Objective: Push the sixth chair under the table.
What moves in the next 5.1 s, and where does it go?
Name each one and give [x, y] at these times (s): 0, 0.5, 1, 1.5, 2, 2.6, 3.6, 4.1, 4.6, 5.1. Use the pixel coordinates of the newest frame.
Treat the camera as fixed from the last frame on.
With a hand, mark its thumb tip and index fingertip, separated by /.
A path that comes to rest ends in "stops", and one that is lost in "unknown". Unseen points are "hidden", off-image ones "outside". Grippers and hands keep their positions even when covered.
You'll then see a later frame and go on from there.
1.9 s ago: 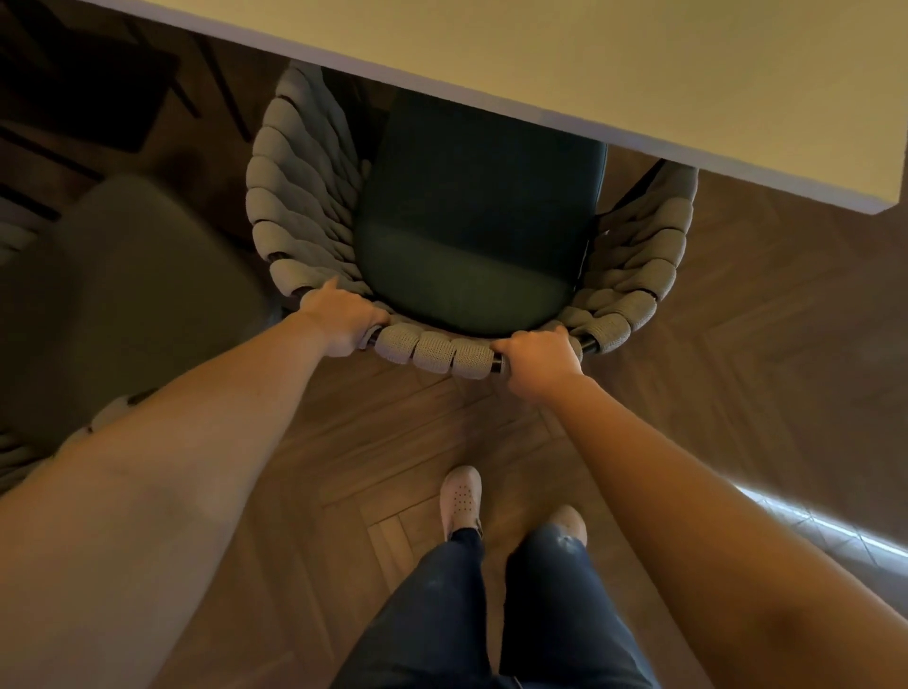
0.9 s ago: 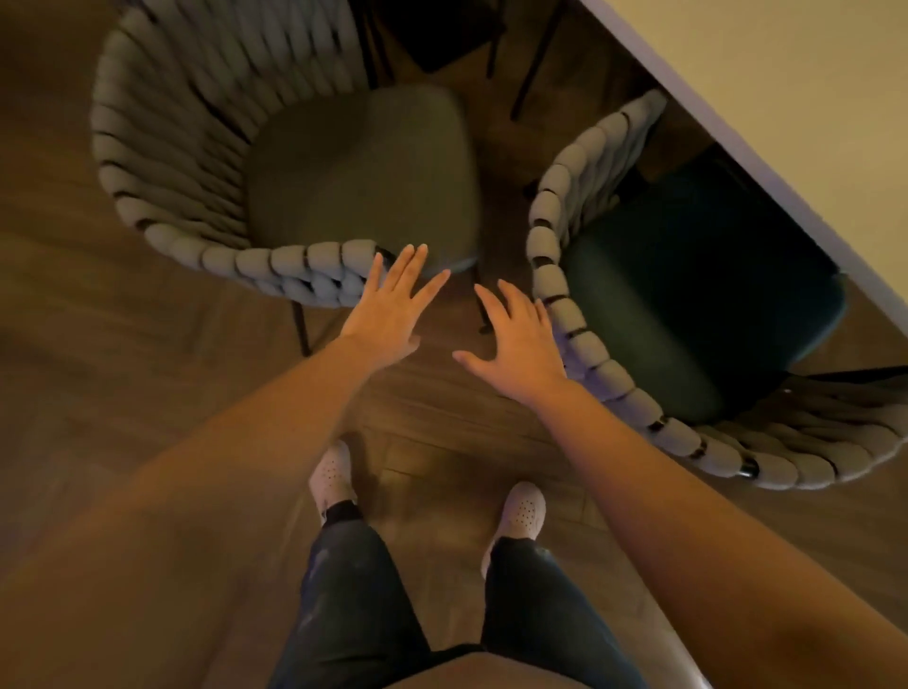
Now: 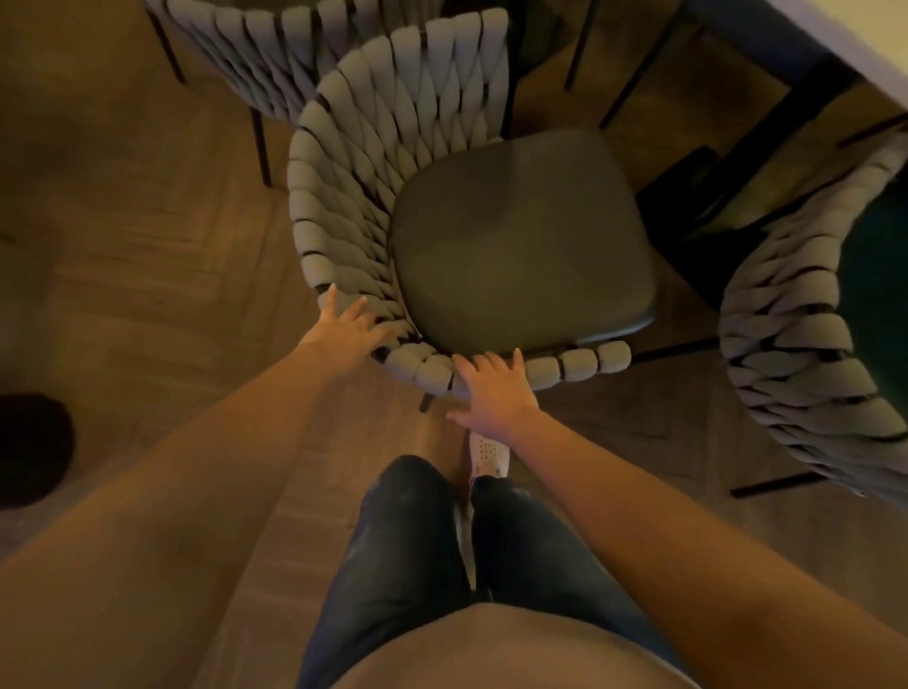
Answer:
woven chair with olive-grey seat: [482, 234] [498, 247] [523, 224] [547, 191] [555, 187] [554, 188] [588, 173] [622, 157] [629, 153] [637, 153]
left hand: [359, 357]/[388, 321] [312, 302]/[357, 289] [380, 270]/[409, 266] [452, 244]/[469, 226] [476, 232]/[486, 220] [422, 75]/[391, 51] [461, 72]/[436, 74] [521, 34]/[492, 28] [537, 28]/[511, 23] [553, 26]/[509, 22]
right hand: [448, 409]/[454, 354] [378, 360]/[386, 312] [456, 325]/[452, 300] [558, 283]/[555, 280] [596, 270]/[587, 257] [596, 237]/[608, 283] [650, 237]/[661, 255] [681, 211]/[682, 246] [707, 198]/[709, 229] [709, 182]/[717, 232]

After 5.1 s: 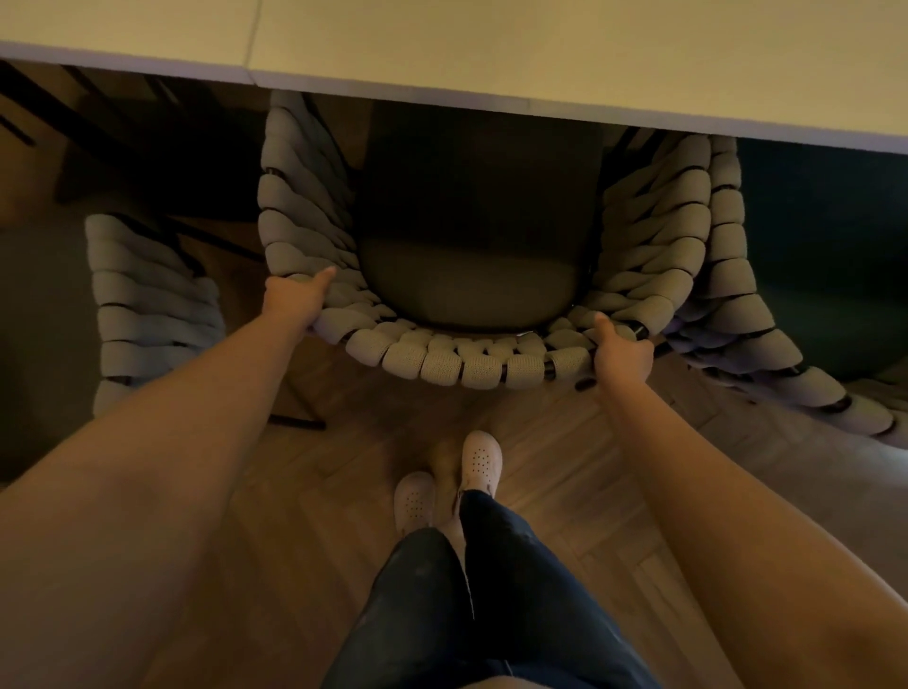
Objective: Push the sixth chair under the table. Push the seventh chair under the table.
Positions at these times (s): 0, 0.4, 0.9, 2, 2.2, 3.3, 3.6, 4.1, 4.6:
woven chair with olive-grey seat: [480, 249] [466, 231] stops
woven chair with olive-grey seat: [92, 327] [92, 327] [92, 327] [132, 357] [146, 336] [207, 278] [204, 264] [210, 223] [214, 211]
left hand: [332, 267]/[279, 281] [330, 321]/[272, 311] [72, 539]/[21, 493] outside outside outside/[2, 408] outside outside outside/[17, 273]
right hand: [604, 317]/[638, 340] [500, 351]/[542, 379] [130, 474]/[214, 409] [66, 505]/[88, 492] [70, 498]/[94, 485] [177, 434]/[172, 422] [153, 404]/[161, 401] [138, 327]/[151, 330] [141, 298]/[153, 287]

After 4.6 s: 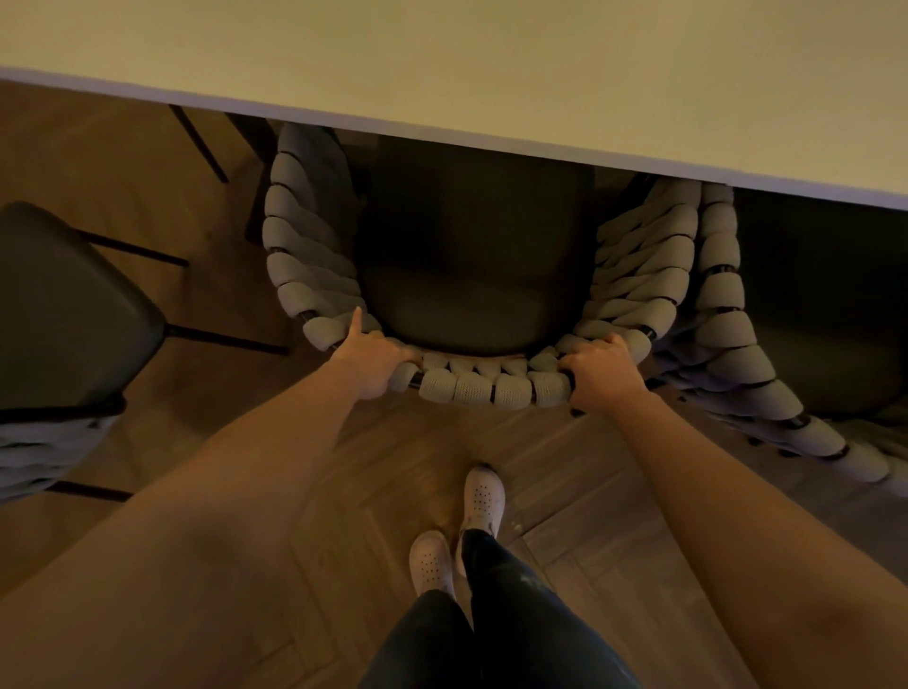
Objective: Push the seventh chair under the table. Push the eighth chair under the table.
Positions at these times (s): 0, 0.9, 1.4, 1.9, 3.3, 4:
woven chair with olive-grey seat: [475, 270] [465, 251] stops
woven chair with olive-grey seat: [64, 341] [64, 341] [64, 341] [64, 341] [115, 326] [175, 288]
left hand: [397, 375]/[424, 355] [230, 520]/[241, 455] outside outside outside outside
right hand: [563, 388]/[561, 374] [413, 440]/[419, 374] [8, 610]/[1, 532] outside outside outside

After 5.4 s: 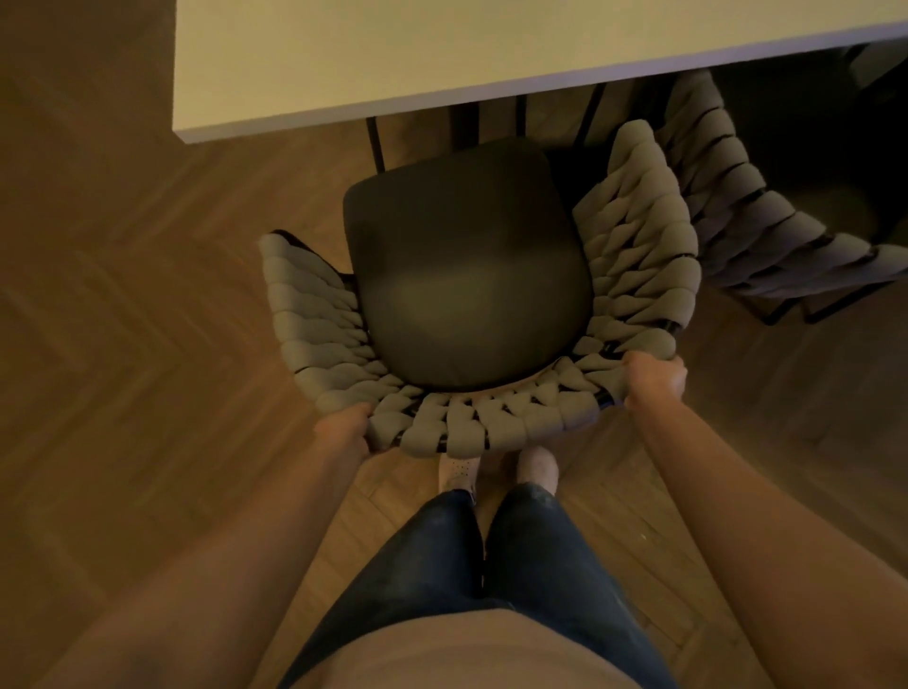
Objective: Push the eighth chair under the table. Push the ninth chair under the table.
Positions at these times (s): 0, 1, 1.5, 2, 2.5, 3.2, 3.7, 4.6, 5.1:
woven chair with olive-grey seat: [475, 291] [505, 227] [511, 227] [544, 227] [544, 227] hidden hidden hidden hidden
left hand: [375, 407]/[369, 413] [405, 287]/[390, 296] [407, 275]/[389, 301] [325, 312]/[304, 313] [70, 293]/[61, 279] [9, 60]/[20, 54] outside outside outside
right hand: [632, 356]/[659, 354] [643, 265]/[675, 275] [631, 252]/[651, 281] [314, 316]/[356, 300] [146, 264]/[145, 199] [84, 40]/[108, 10] outside outside outside

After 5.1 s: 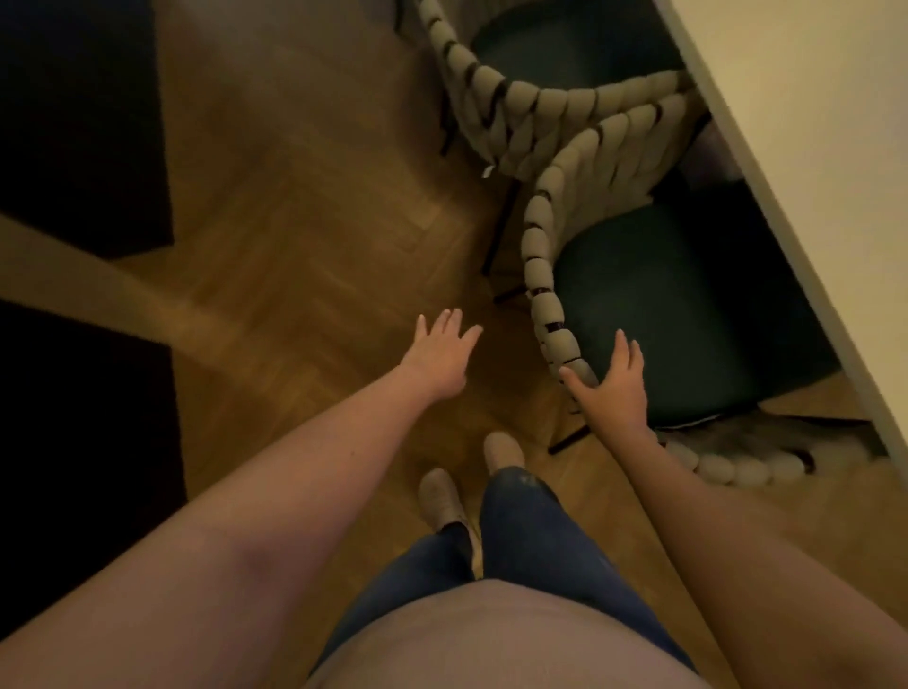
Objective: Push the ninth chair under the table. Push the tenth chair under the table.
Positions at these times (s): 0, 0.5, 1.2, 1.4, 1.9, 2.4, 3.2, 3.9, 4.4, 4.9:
woven chair with green seat: [667, 298] [671, 310] [641, 320] [635, 335] [637, 361] [656, 354] [662, 363] [696, 409] stops
left hand: [459, 369]/[478, 319] [507, 259]/[557, 246] [518, 253]/[549, 272] [504, 265]/[529, 288] [510, 292]/[538, 314] [542, 282]/[570, 297] [529, 268]/[567, 280] [409, 120]/[459, 96] outside outside
right hand: [561, 368]/[620, 330] [541, 343]/[563, 324] [544, 362]/[547, 356] [527, 383]/[531, 373] [536, 418]/[545, 402] [579, 397]/[579, 382] [565, 393]/[571, 376] [447, 167]/[491, 128] [412, 48]/[449, 12] outside

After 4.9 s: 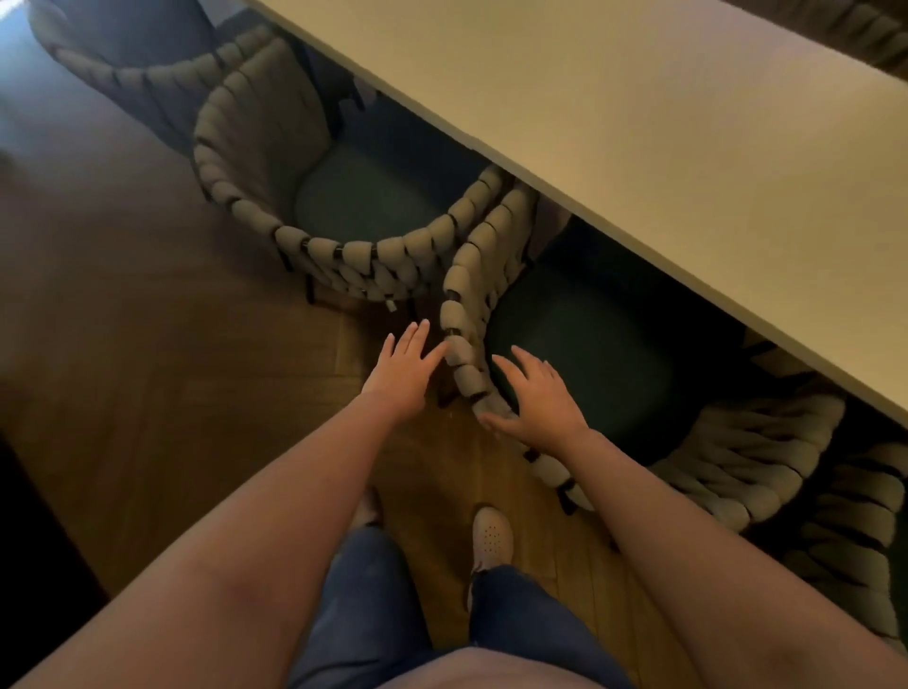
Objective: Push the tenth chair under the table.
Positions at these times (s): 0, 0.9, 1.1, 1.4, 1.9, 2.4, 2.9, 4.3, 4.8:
woven chair with olive-grey seat: [135, 50] [135, 50] [135, 50] [135, 50] [147, 10] [138, 18] [89, 34] outside outside
left hand: [416, 386]/[445, 331] [110, 238]/[112, 187] [82, 164]/[88, 118] [67, 88]/[81, 48] [59, 62]/[92, 53] [57, 52]/[76, 59] [4, 79]/[29, 85] [7, 24]/[29, 32] [17, 13]/[38, 21]
right hand: [479, 411]/[494, 351] [154, 188]/[164, 147] [147, 132]/[158, 92] [135, 75]/[150, 38] [106, 91]/[141, 90] [116, 86]/[127, 83] [64, 111]/[78, 107] [61, 59]/[72, 54] [69, 42]/[77, 41]

